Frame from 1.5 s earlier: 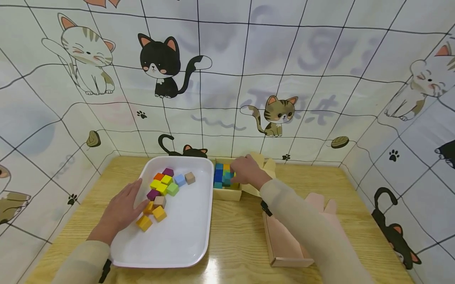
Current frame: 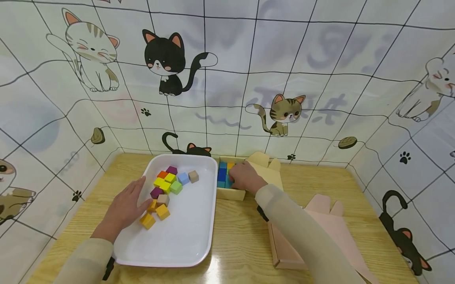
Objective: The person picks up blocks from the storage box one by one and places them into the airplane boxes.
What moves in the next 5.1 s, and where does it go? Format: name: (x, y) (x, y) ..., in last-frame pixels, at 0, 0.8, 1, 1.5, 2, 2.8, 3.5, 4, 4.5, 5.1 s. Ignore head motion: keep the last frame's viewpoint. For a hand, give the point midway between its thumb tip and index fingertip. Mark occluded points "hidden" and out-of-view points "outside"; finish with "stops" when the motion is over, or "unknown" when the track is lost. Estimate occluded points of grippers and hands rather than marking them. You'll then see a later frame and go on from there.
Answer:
tan wooden block: (193, 176) (193, 176) (193, 176) (193, 176) (191, 176) (190, 186) (227, 167) (239, 181) (238, 184) (237, 185)
right hand: (237, 187) (219, 173) (212, 176) (200, 180) (198, 181) (196, 184) (230, 173) (244, 180) stops

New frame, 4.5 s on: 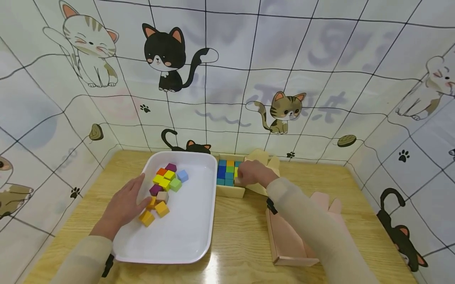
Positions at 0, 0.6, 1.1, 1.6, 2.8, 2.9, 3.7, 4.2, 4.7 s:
yellow cardboard box: (244, 183) (244, 183) (244, 183) (249, 182) (276, 174) (277, 174) (299, 172) (307, 172) (310, 172)
right hand: (244, 181) (243, 182) (240, 172) (244, 176) (248, 179) (249, 178) (275, 177) (285, 177) (289, 177)

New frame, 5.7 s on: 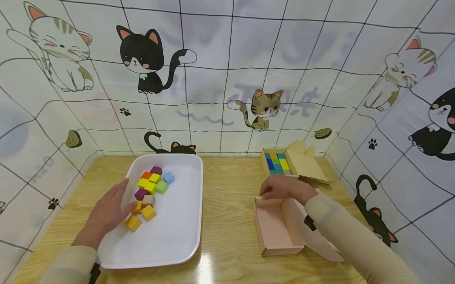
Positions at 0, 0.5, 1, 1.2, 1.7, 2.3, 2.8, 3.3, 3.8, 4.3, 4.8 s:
pink cardboard box: (291, 225) (278, 213) (278, 213) (278, 213) (266, 214) (257, 213) (242, 208) (235, 207) (235, 202) (234, 200) (233, 199)
left hand: (135, 193) (136, 193) (136, 193) (136, 193) (136, 193) (136, 193) (135, 193) (132, 193) (127, 191) (136, 179) (159, 177)
right hand: (265, 198) (255, 189) (278, 195) (281, 203) (264, 208) (254, 213) (240, 207) (232, 207) (233, 201) (231, 198) unknown

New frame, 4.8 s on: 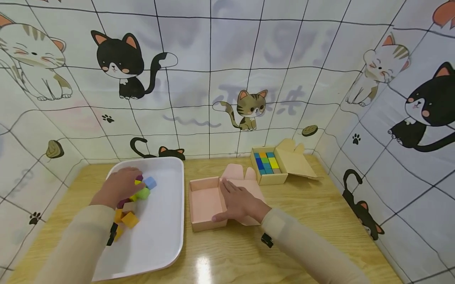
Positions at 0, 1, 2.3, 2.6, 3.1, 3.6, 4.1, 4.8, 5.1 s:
light blue block: (150, 183) (155, 185) (178, 175) (190, 179) (198, 186) (198, 191) stops
left hand: (146, 183) (157, 185) (181, 176) (193, 180) (201, 188) (201, 194) (199, 193) (198, 188) (196, 183)

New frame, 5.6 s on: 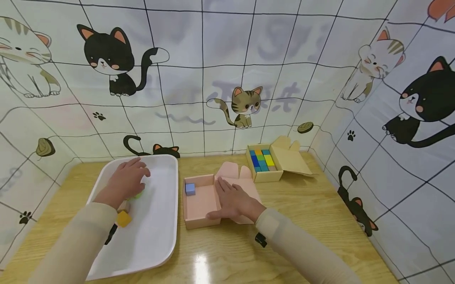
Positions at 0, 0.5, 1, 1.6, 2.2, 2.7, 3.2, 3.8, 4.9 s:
light green block: (138, 194) (138, 194) (137, 192) (139, 188) (159, 177) (186, 177) (198, 183) (199, 189) (200, 188)
left hand: (149, 181) (139, 190) (137, 191) (142, 191) (161, 178) (189, 180) (201, 185) stops

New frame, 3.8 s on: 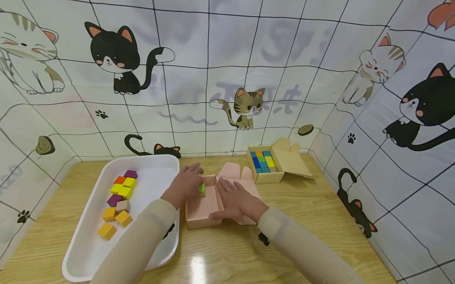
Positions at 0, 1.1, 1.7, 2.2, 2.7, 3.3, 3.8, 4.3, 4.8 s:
tan wooden block: (123, 207) (123, 207) (123, 207) (123, 207) (123, 207) (125, 206) (126, 195) (144, 185) (181, 176)
left hand: (202, 189) (200, 186) (155, 178) (128, 200) (126, 207) (124, 206) (125, 198) (144, 187) (182, 179)

